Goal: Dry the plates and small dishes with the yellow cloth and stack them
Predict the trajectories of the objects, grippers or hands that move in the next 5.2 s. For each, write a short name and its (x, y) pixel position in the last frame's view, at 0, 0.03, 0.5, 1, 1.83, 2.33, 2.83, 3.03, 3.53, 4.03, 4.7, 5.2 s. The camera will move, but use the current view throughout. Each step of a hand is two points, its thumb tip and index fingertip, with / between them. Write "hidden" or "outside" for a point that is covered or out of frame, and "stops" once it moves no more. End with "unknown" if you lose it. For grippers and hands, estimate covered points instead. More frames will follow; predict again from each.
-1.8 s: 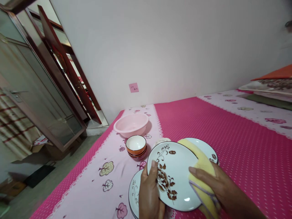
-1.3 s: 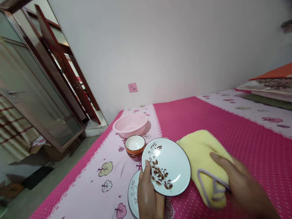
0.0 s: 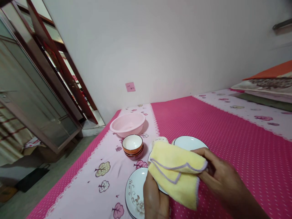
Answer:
yellow cloth: (178, 171) (178, 171) (178, 171) (178, 172) (173, 174) (174, 167) (181, 156) (188, 153) (178, 171) (184, 159) (183, 172) (250, 160)
white plate with dark brown flowers: hidden hidden (167, 170) (167, 171) (165, 170) (164, 169) (175, 174) (181, 176) (164, 167) (179, 173) (166, 167) (173, 175)
right hand: (192, 162)/(187, 156) (193, 161)/(187, 155) (193, 163)/(182, 155) (191, 168)/(183, 171) (183, 175)/(175, 177) (176, 184)/(163, 167) (178, 168)/(166, 162) (185, 165)/(175, 157) (185, 186)/(172, 175) (178, 172)/(167, 168) (190, 176)/(179, 173) (265, 154)/(253, 136)

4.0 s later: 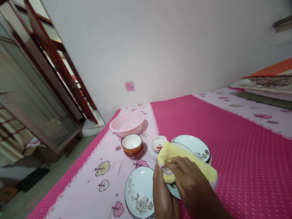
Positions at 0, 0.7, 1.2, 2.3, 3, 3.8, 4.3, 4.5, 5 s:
yellow cloth: (182, 158) (182, 171) (248, 158) (206, 184) (170, 187) (189, 181) (174, 187) (193, 177) (184, 177)
white plate with dark brown flowers: (178, 172) (165, 166) (172, 173) (182, 193) (152, 162) (163, 177) (156, 161) (167, 159) (166, 152)
left hand: (160, 160)/(166, 157) (150, 159)/(152, 153) (155, 158)/(155, 156) (169, 171)/(169, 165) (137, 161)/(137, 157) (147, 157)/(145, 151) (137, 159)/(135, 156) (154, 160)/(156, 163) (153, 157)/(157, 158)
right hand: (177, 171)/(165, 167) (188, 174)/(177, 171) (263, 152)/(251, 134) (193, 173)/(182, 158) (167, 162)/(169, 151) (176, 161)/(172, 156) (171, 162)/(164, 159) (182, 156)/(182, 157) (177, 154)/(175, 156)

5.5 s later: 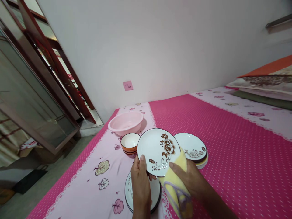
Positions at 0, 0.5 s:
yellow cloth: (177, 184) (187, 183)
right hand: (168, 158)/(165, 154) (183, 178)/(174, 165)

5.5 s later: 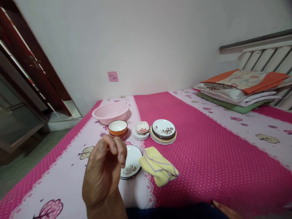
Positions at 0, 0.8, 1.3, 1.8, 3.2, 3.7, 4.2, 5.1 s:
yellow cloth: (158, 165) (158, 165) (158, 165) (154, 167) (150, 150) (150, 151) (150, 151) (157, 150)
white plate with pale beige flowers: (129, 161) (129, 161) (129, 161) (129, 161) (128, 162) (128, 161) (126, 159) (138, 145)
left hand: (104, 139)/(113, 156) (87, 139)/(88, 150) (79, 144)/(79, 152) (77, 145)/(77, 152) (117, 157)/(117, 156) (113, 153)/(115, 154) (118, 146)/(115, 153) (127, 142)/(133, 139)

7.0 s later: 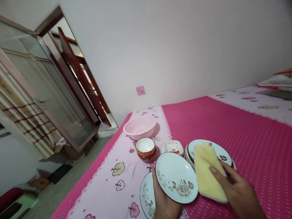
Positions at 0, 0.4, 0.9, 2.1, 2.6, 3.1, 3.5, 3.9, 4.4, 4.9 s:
yellow cloth: (189, 177) (182, 172) (176, 178) (183, 170) (198, 172) (221, 176) (235, 166) (199, 165) (179, 185) (212, 178)
white plate with pale beige flowers: (177, 178) (185, 183) (197, 188) (202, 195) (186, 182) (179, 177) (184, 183) (187, 184) (192, 188) (185, 183)
left hand: (156, 166)/(170, 160) (163, 167)/(179, 163) (179, 180)/(185, 181) (177, 174)/(188, 172) (164, 168)/(181, 162) (157, 167)/(171, 161) (158, 167)/(177, 164) (162, 168)/(181, 164) (172, 174)/(180, 178) (161, 167)/(181, 164)

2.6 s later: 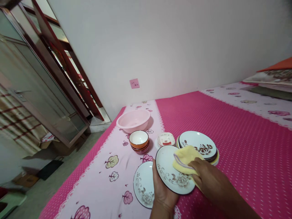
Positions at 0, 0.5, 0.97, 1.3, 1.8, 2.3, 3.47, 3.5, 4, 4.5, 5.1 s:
yellow cloth: (187, 160) (207, 163) (220, 153) (189, 153) (169, 172) (199, 165) (173, 164) (174, 163) (191, 169) (183, 183) (180, 166)
white plate with pale beige flowers: (176, 170) (170, 166) (174, 170) (177, 172) (181, 175) (175, 170) (189, 179) (189, 180) (176, 171) (179, 173) (179, 174)
left hand: (156, 158)/(172, 152) (149, 158)/(163, 151) (150, 158)/(169, 154) (154, 159)/(172, 154) (164, 163)/(171, 166) (153, 158)/(172, 154) (170, 163)/(178, 163) (169, 163)/(179, 161) (157, 158)/(174, 154) (161, 159)/(176, 160) (160, 159)/(174, 155)
right hand: (196, 174)/(187, 170) (213, 153)/(204, 146) (227, 151)/(222, 145) (198, 161)/(190, 151) (177, 182)/(167, 179) (209, 169)/(203, 168) (180, 173)/(172, 171) (180, 173)/(172, 171) (196, 179)/(192, 179) (181, 171)/(179, 171) (175, 171)/(174, 164)

